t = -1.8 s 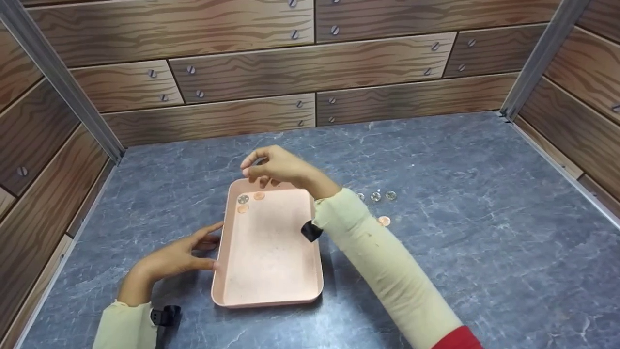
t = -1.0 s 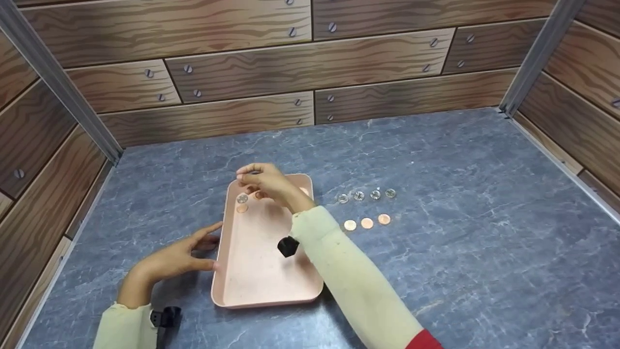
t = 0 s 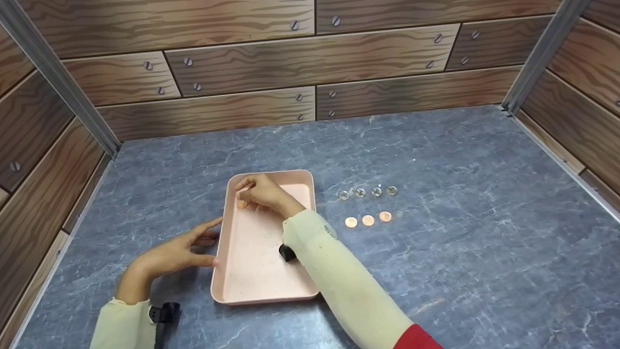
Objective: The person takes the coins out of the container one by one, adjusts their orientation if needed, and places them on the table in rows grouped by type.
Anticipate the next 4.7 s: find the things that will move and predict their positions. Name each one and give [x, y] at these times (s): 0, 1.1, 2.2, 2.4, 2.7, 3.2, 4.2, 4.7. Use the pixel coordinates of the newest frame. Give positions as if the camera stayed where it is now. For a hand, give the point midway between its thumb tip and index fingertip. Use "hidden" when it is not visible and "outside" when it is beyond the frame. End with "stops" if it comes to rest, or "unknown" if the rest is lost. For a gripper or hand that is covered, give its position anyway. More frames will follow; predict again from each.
copper coin: [242, 205] [245, 207] [244, 208] [244, 208] [244, 209] [234, 207] [254, 173] [303, 179]
right hand: [248, 199] [253, 208] [256, 212] [257, 212] [256, 212] [250, 209] [264, 179] [312, 184]

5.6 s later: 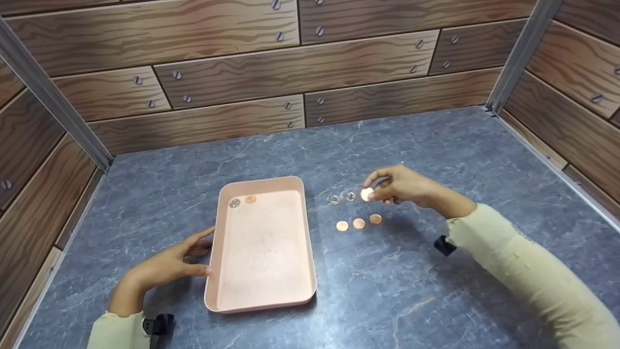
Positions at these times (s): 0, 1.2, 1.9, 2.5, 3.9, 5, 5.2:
copper coin: [367, 194] [395, 214] stops
right hand: [373, 199] [399, 217] [398, 220] [398, 221] [367, 205] [275, 164] [266, 161]

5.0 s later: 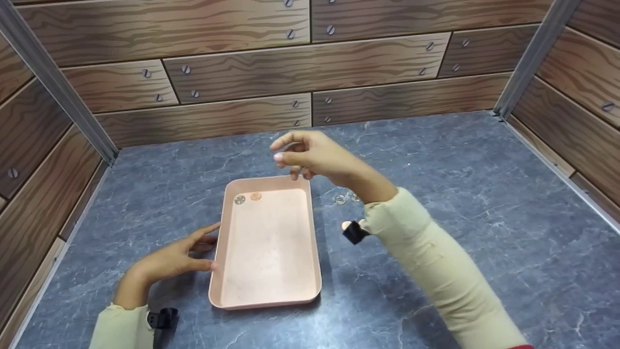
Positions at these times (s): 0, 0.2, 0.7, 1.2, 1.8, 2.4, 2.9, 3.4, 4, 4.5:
right hand: [284, 161] [275, 158] [263, 168] [264, 180] [260, 189] [262, 198] [264, 200] stops

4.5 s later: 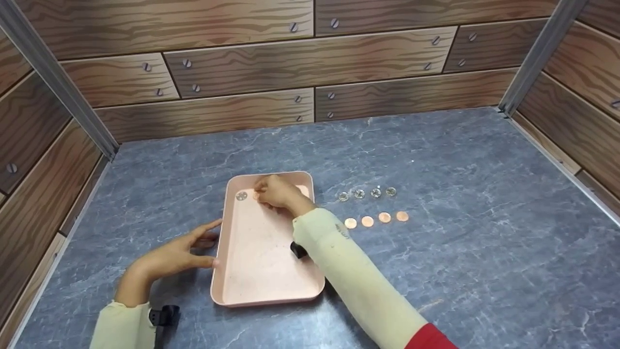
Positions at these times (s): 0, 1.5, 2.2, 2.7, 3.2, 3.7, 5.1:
copper coin: [258, 196] [259, 200] [259, 204] [251, 201] [248, 199] [260, 182] [390, 190]
right hand: [267, 199] [270, 207] [268, 207] [262, 207] [261, 202] [271, 187] [395, 195]

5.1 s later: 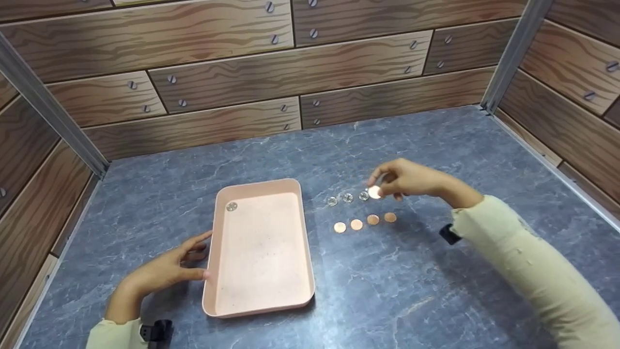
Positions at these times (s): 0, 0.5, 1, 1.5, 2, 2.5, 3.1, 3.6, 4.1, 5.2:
copper coin: [375, 192] [397, 201] [406, 212] stops
right hand: [381, 196] [402, 206] [411, 216] [414, 218] [411, 219] [411, 217] [414, 200] [385, 187] [337, 182] [235, 176]

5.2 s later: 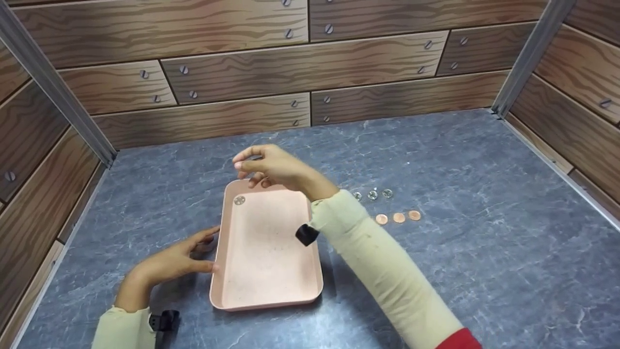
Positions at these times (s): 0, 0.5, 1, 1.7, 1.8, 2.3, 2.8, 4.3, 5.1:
right hand: [246, 169] [238, 176] [233, 191] [240, 208] [242, 208] [248, 204] [251, 206] [252, 211] [250, 211]

